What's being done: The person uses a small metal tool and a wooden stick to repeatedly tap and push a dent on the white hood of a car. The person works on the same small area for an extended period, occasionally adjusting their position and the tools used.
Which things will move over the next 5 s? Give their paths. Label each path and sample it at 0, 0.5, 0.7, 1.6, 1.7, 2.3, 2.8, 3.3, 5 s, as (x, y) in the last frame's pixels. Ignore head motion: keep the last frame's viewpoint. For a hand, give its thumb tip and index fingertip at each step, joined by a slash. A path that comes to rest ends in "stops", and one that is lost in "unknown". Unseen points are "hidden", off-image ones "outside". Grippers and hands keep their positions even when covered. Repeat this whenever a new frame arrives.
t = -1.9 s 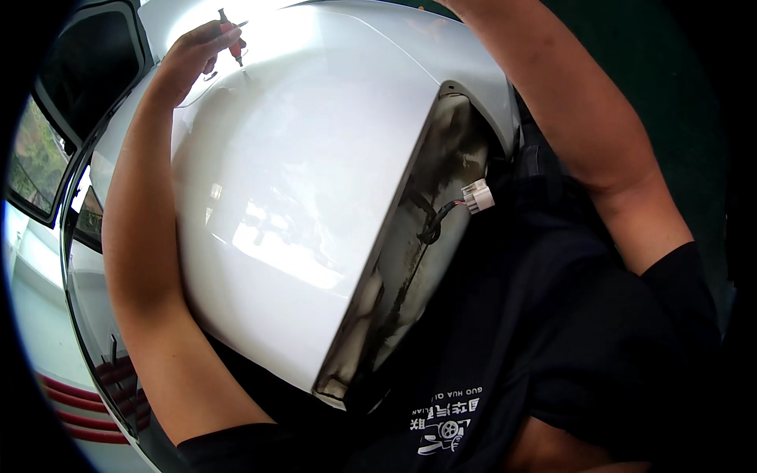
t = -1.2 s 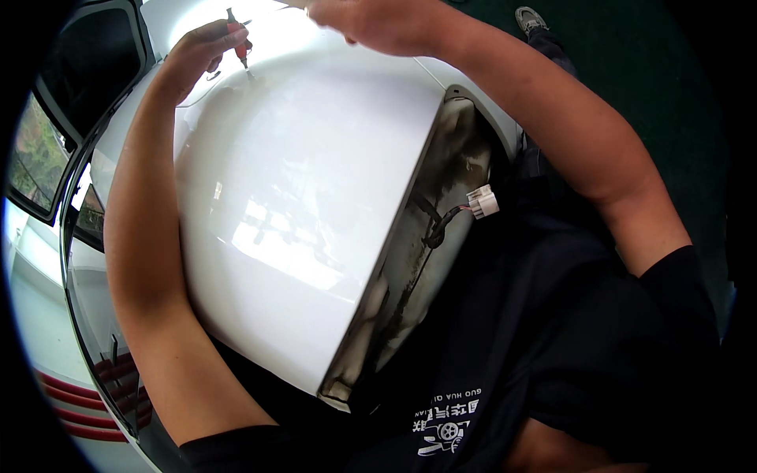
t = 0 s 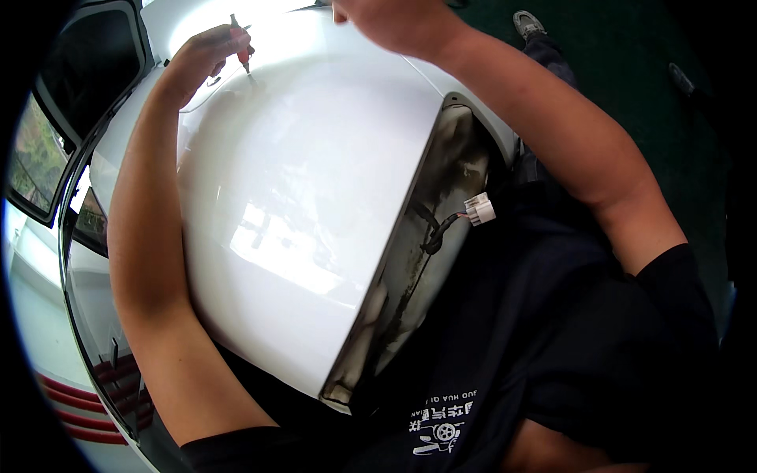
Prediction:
flat wooden stick: hidden (316, 3) (293, 4) hidden hidden hidden (287, 4) outside outside
left hand: (244, 36)/(244, 44) (250, 35)/(250, 40) (252, 32)/(251, 39) (250, 31)/(250, 38) (250, 30)/(249, 37) (248, 34)/(249, 40) (242, 38)/(245, 41) (246, 38)/(247, 39) (256, 31)/(257, 34)
right hand: outside outside outside outside outside outside outside (320, 13)/(311, 1) outside

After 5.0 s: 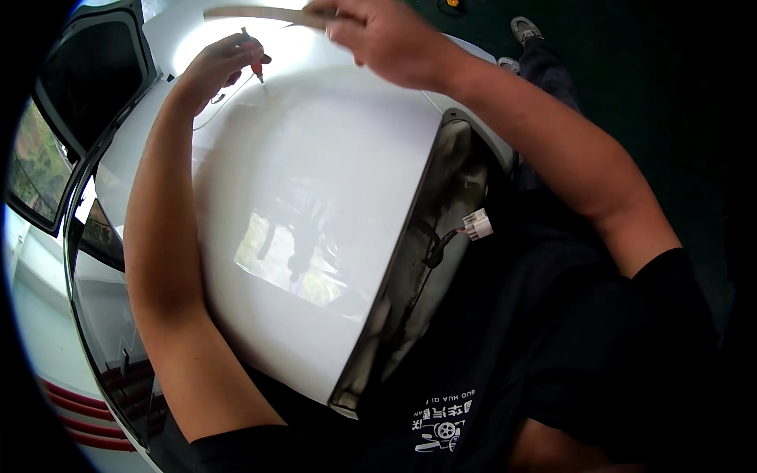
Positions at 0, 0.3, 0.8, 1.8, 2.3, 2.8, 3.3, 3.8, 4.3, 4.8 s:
flat wooden stick: (296, 17) (297, 31) (297, 27) (299, 21) (330, 4) (311, 2) (296, 29) (335, 4) (329, 5) (295, 25)
right hand: outside outside outside (325, 15)/(317, 2) (323, 10)/outside (323, 8)/outside (327, 20)/(318, 8) (334, 6)/outside (332, 5)/outside (322, 6)/outside

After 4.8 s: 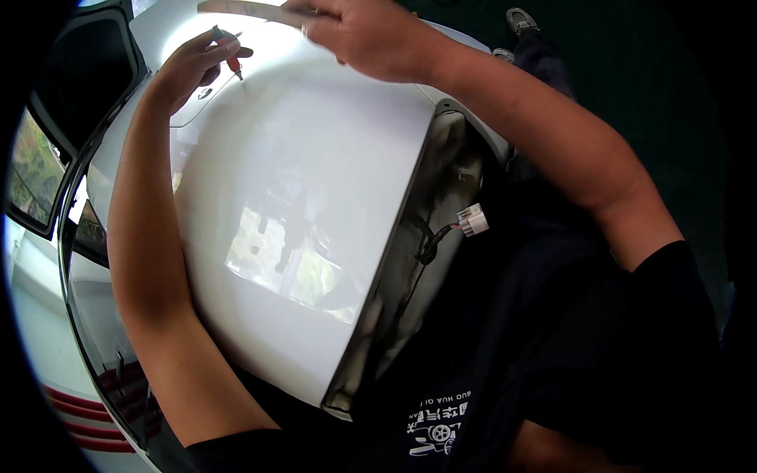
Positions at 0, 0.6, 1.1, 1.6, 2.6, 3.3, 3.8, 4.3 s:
red and metal tap-down punch: (231, 58) (231, 58) (234, 57) (237, 56) (236, 55) (243, 54) (231, 39) (239, 46)
flat wooden stick: (282, 15) (294, 6) (299, 6) (296, 13) (292, 24) (299, 4) hidden hidden
right hand: outside (309, 9)/outside (312, 4)/outside (310, 10)/(300, 1) (315, 11)/outside outside outside outside

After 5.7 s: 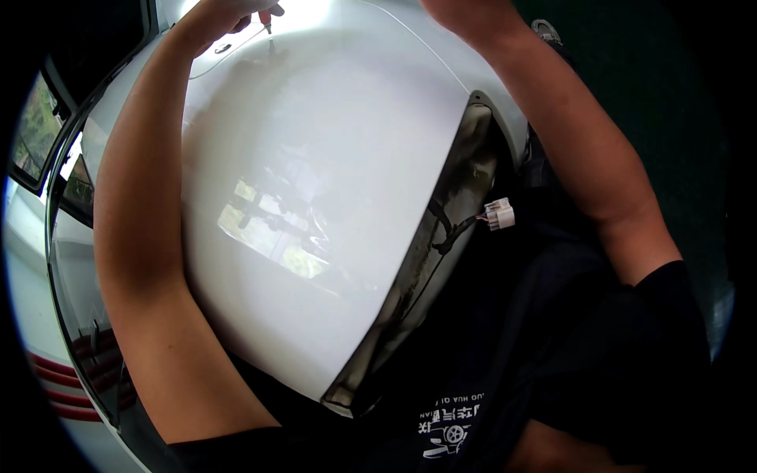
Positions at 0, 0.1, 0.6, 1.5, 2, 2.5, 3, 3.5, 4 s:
red and metal tap-down punch: (264, 14) (259, 30) (254, 27) (256, 29) (256, 21) (258, 28) (251, 27) (251, 29) (258, 18)

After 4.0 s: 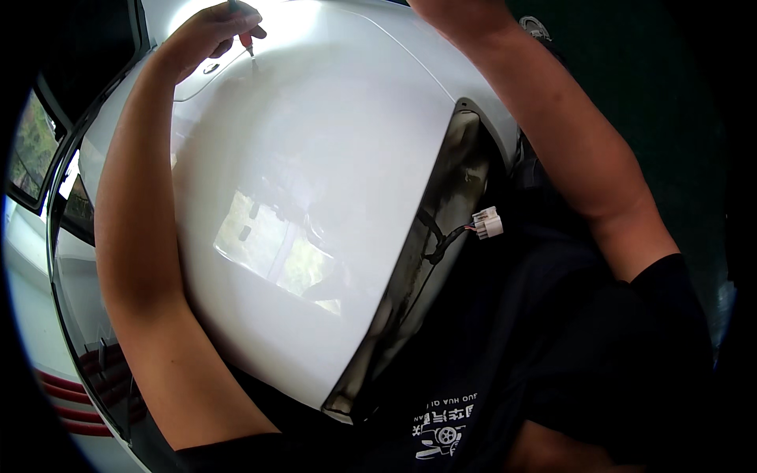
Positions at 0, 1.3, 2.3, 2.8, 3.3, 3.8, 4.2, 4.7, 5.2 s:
red and metal tap-down punch: (244, 34) (241, 54) (249, 47) (254, 26) (257, 42) (258, 29) stops
left hand: (254, 22)/(255, 27) (254, 27)/(253, 34) (263, 22)/(260, 32) (265, 13)/(260, 21) (270, 18)/(265, 27) (269, 8)/(267, 20) stops

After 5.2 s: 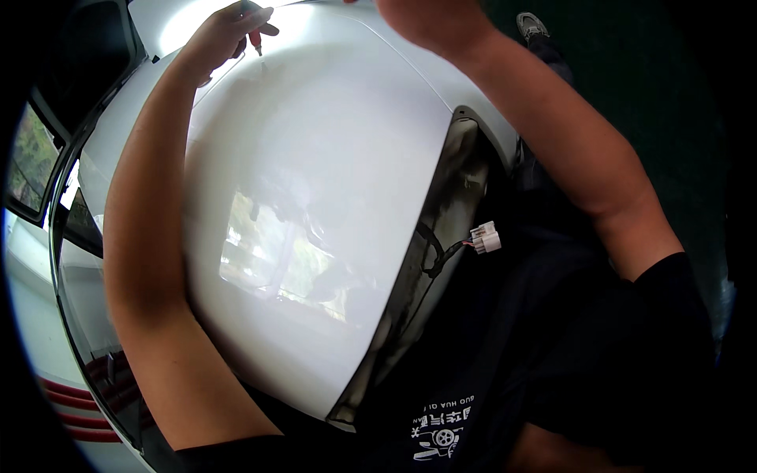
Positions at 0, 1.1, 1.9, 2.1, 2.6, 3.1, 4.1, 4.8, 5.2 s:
red and metal tap-down punch: (253, 33) (251, 36) outside outside outside (216, 20) (242, 37) stops
flat wooden stick: hidden (324, 1) (571, 15) (603, 19) outside outside outside outside outside
left hand: (269, 8)/(265, 21) (268, 11)/(262, 24) outside outside outside (220, 18)/(222, 19) (243, 32)/(249, 28) (249, 34)/(254, 31) (246, 26)/(252, 26)
right hand: outside outside (591, 35)/(579, 21) (625, 47)/(612, 28) (630, 5)/outside outside outside (318, 30)/(340, 42) (326, 25)/(345, 39)

